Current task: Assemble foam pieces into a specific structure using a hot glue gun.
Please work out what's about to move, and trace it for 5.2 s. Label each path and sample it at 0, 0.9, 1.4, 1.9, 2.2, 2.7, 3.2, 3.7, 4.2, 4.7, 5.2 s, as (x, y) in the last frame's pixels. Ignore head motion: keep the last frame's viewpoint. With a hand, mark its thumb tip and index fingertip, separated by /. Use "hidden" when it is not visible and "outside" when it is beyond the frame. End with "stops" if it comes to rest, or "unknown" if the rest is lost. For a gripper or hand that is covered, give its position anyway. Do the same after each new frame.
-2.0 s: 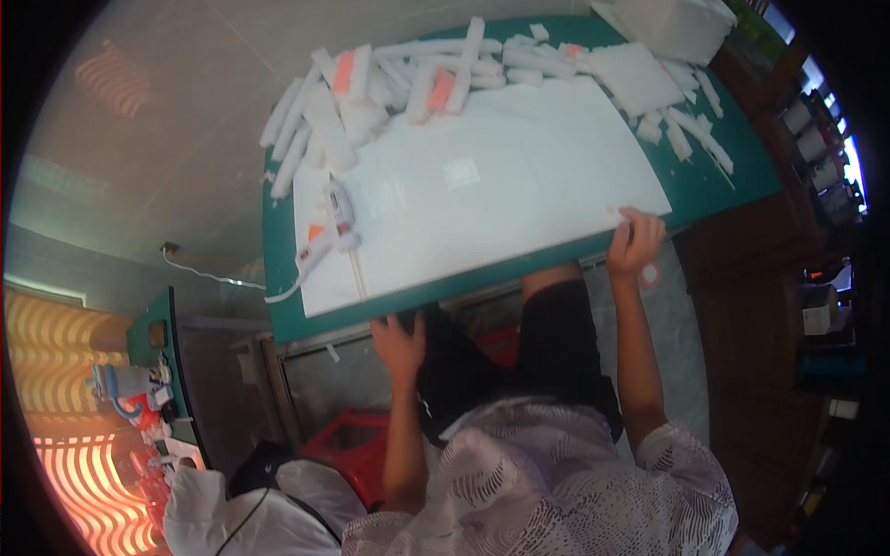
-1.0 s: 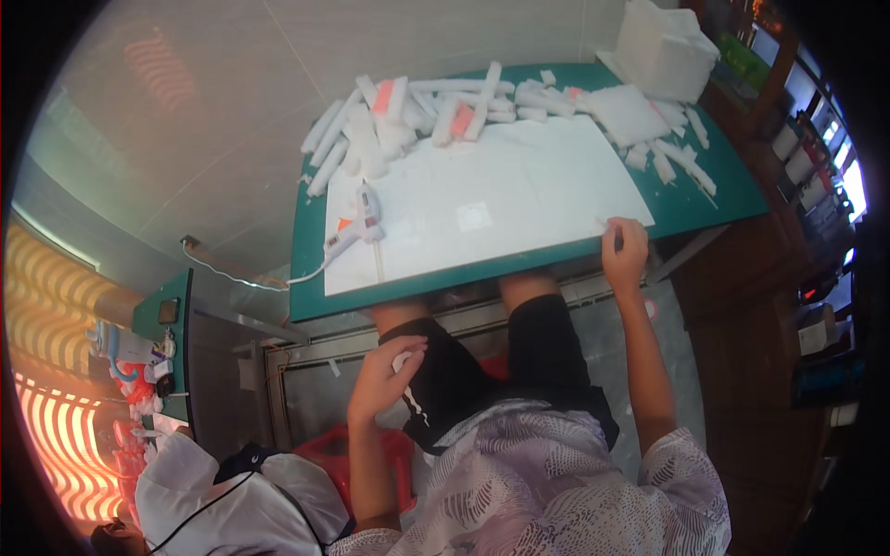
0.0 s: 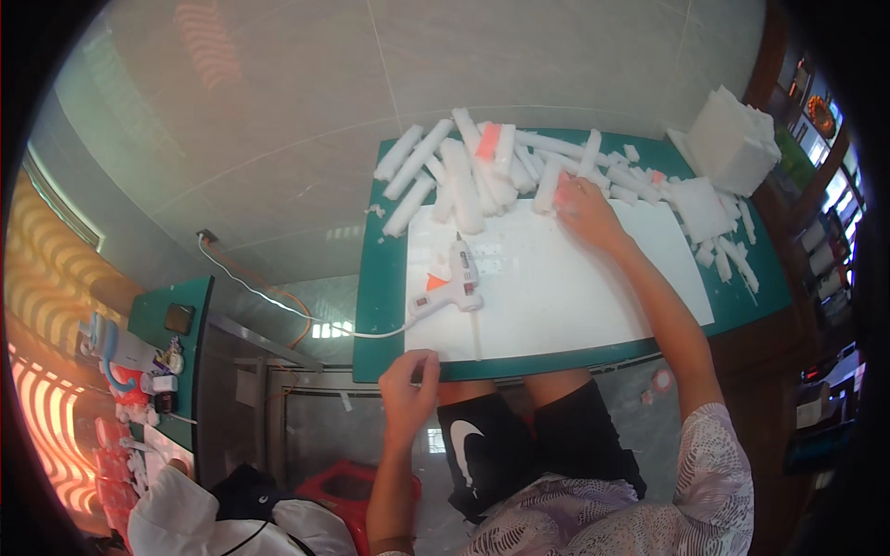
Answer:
pink foam strip: (563, 192) (569, 239) (560, 242) (559, 243) (554, 251) (564, 261) (567, 262) (569, 264) (569, 268) (577, 268) (576, 269)
pink foam strip: (488, 140) (488, 140) (478, 141) (479, 144) (498, 145) (565, 250) (567, 254) (569, 257) (570, 260) stops
long white foam strip: (590, 156) (590, 156) (590, 156) (590, 156) (590, 156) (590, 156) (590, 156) (590, 156) (590, 156) (583, 170) (631, 147)
left hand: (431, 356)/(430, 357) (479, 170)/(475, 152) (477, 163)/(469, 143) (479, 163)/(470, 149) (480, 162)/(478, 153) (541, 266)/(543, 257) (547, 272)/(548, 259) (552, 275)/(554, 261) (554, 282)/(554, 265) (560, 285)/(562, 268) (561, 284)/(563, 268)
right hand: (564, 211)/(564, 189) (586, 235)/(583, 236) (582, 244)/(578, 240) (582, 251)/(579, 246) (581, 253)/(578, 250) (590, 255)/(580, 235) (584, 265)/(576, 254) (588, 265)/(581, 256) (589, 272)/(579, 256) (577, 213)/(572, 198) (666, 185)/(664, 177)

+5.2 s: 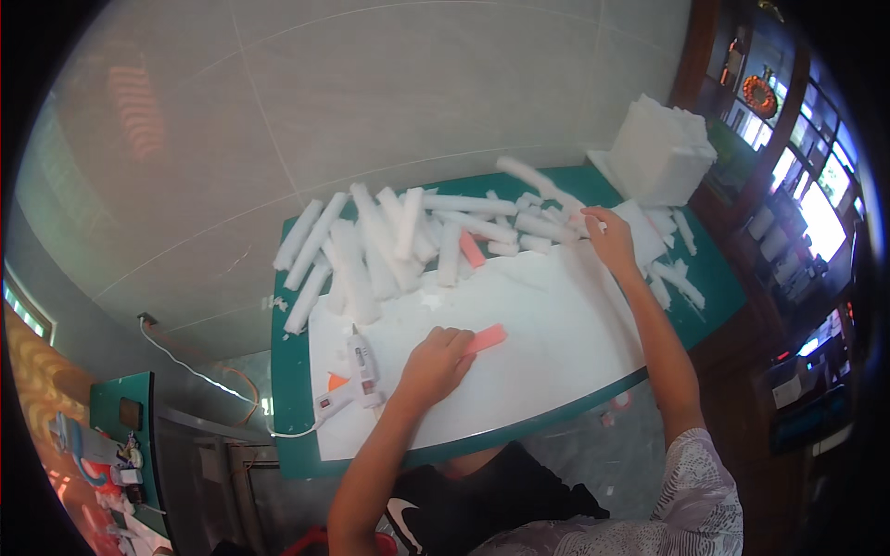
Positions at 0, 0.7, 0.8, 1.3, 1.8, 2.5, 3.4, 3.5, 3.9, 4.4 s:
long white foam strip: (542, 185) (543, 214) (545, 214) (544, 215) (592, 200) hidden hidden hidden hidden hidden
right hand: (586, 220)/(584, 211) (554, 247)/(552, 236) (559, 245)/(556, 234) (547, 249)/(548, 234) (596, 206)/(602, 198) (558, 199)/(548, 183) (564, 228)/(555, 214) (565, 229)/(558, 216) (562, 209)/(558, 201) (555, 224)/(549, 205)

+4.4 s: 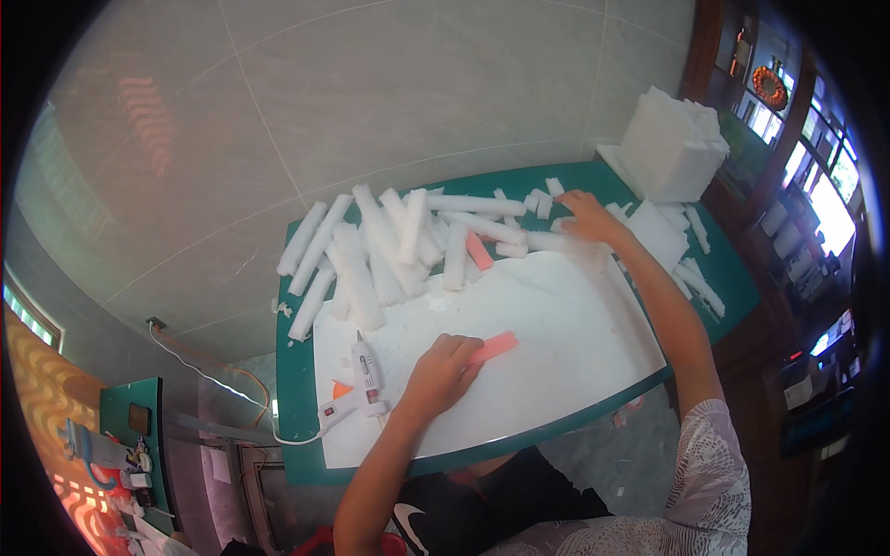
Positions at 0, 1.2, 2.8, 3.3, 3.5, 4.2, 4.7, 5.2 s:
small white foam block with pink tip: hidden hidden (589, 199) (609, 192) (613, 194) (602, 196) (595, 198) (592, 207)
right hand: (565, 224)/(559, 204) (570, 227)/(567, 217) (591, 211)/(592, 193) (609, 201)/(609, 183) (612, 204)/(610, 184) (605, 208)/(590, 191) (594, 204)/(592, 190) (586, 211)/(591, 201)

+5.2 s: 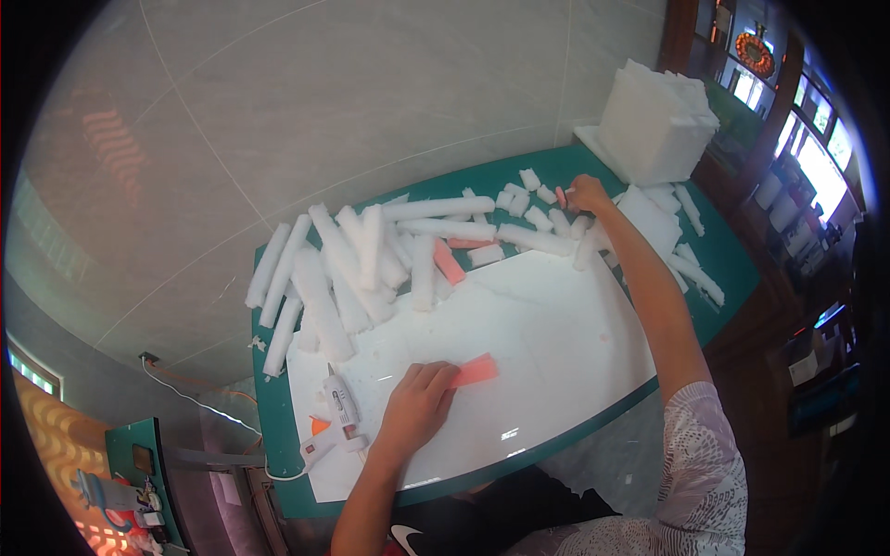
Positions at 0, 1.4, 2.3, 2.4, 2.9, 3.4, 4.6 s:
small white foam block with pink tip: (572, 195) (439, 348) (436, 360) (435, 355) (436, 360) (421, 342) (452, 356)
small white foam block: hidden (453, 350) (559, 219) (582, 208) hidden hidden hidden
small white foam block: (519, 203) (519, 203) (519, 203) (519, 203) (520, 194) (494, 205) (459, 354)
left hand: (451, 393)/(455, 373) (433, 365)/(430, 350) (429, 370)/(422, 364) (429, 368)/(425, 360) (426, 373)/(421, 359) (433, 366)/(410, 354) (460, 385)/(443, 365)
right hand: (565, 200)/(570, 189) (462, 349)/(452, 330) (553, 221)/(550, 210) (578, 190)/(573, 180) (526, 188)/(515, 175) (508, 208)/(501, 188) (475, 357)/(454, 331)

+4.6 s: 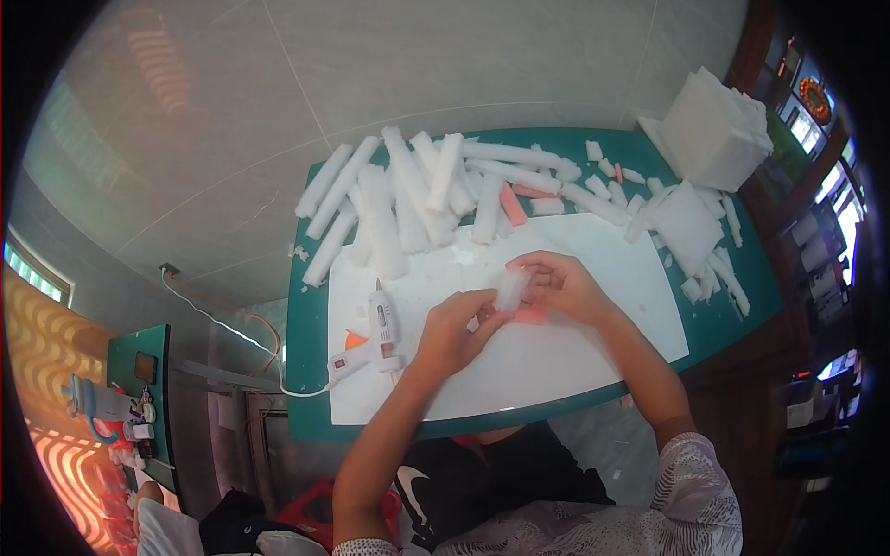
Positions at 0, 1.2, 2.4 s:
small white foam block with pink tip: (505, 292) (500, 283) (515, 266)
small white foam block: (516, 288) (510, 279) (525, 271)
left hand: (507, 322)/(495, 298) (493, 303)/(499, 265) (322, 330)/(318, 303)

